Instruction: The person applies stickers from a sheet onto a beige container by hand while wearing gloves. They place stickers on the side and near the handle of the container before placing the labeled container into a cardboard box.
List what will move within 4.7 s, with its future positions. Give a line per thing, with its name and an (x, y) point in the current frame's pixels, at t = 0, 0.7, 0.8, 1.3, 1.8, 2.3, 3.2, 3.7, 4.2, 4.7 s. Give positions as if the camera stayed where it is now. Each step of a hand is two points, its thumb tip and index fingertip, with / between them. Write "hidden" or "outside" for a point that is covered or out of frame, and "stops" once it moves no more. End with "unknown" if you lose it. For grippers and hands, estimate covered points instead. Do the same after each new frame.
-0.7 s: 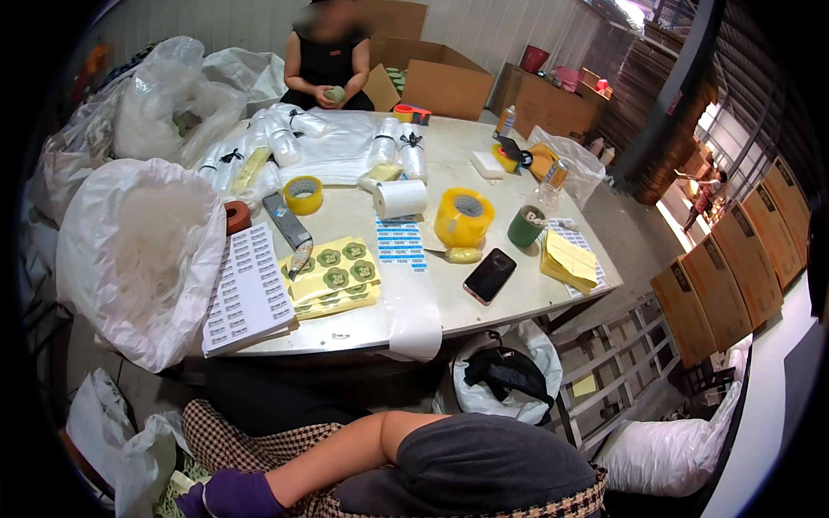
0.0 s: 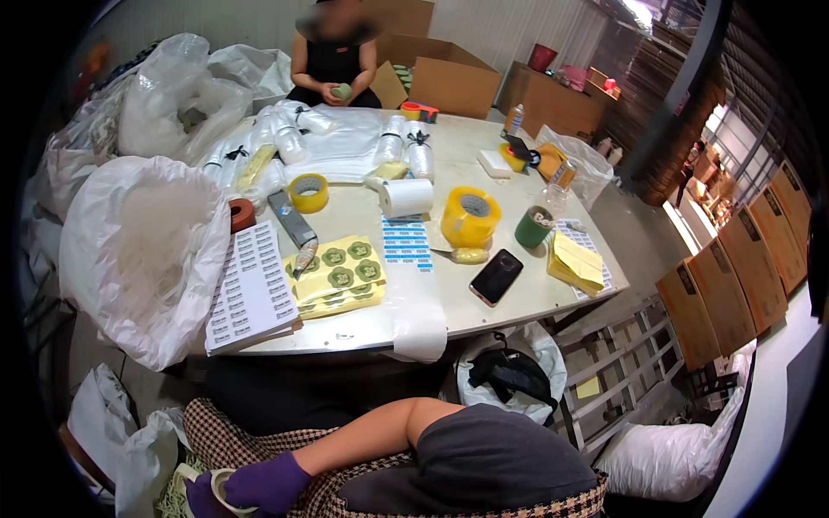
beige plastic container with handle: (207, 495) (336, 104) (338, 102) (345, 143) (345, 143) (379, 114) (299, 74) stops
left hand: (247, 498)/(203, 480) (249, 489)/(243, 480) (255, 478)/(250, 471) (220, 431)/(212, 422) (235, 409)/(231, 402) (237, 409)/(233, 401) (226, 399)/(222, 388) stops
right hand: outside/(244, 504) (373, 164)/(378, 145) (367, 141)/(373, 131) (287, 449)/(267, 443) (309, 189)/(314, 155) (446, 125)/(441, 107) (282, 445)/(260, 441) (281, 441)/(269, 437) stops

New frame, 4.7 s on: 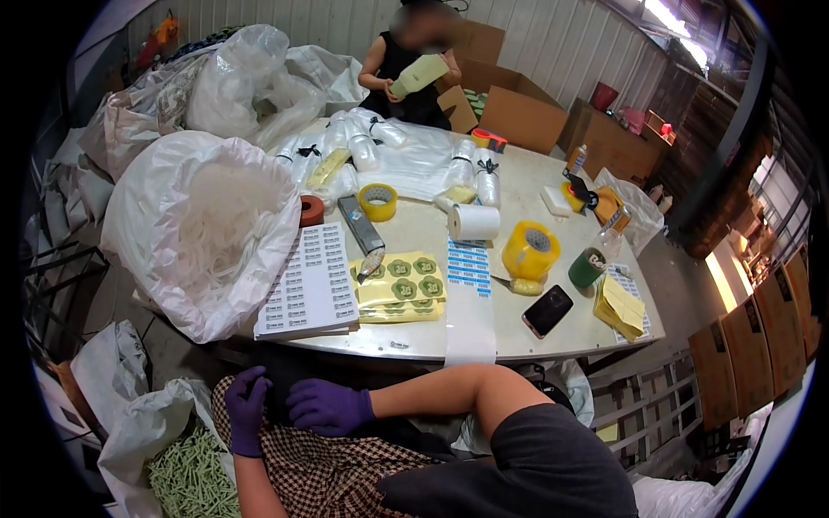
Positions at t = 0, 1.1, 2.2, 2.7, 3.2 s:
left hand: (261, 381)/(261, 370) (262, 382)/(261, 370) (262, 383)/(261, 370) (265, 378)/(264, 366) outside
right hand: (312, 430)/(300, 425) (313, 429)/(302, 425) (312, 426)/(299, 423) (317, 424)/(304, 420) (334, 394)/(322, 391)

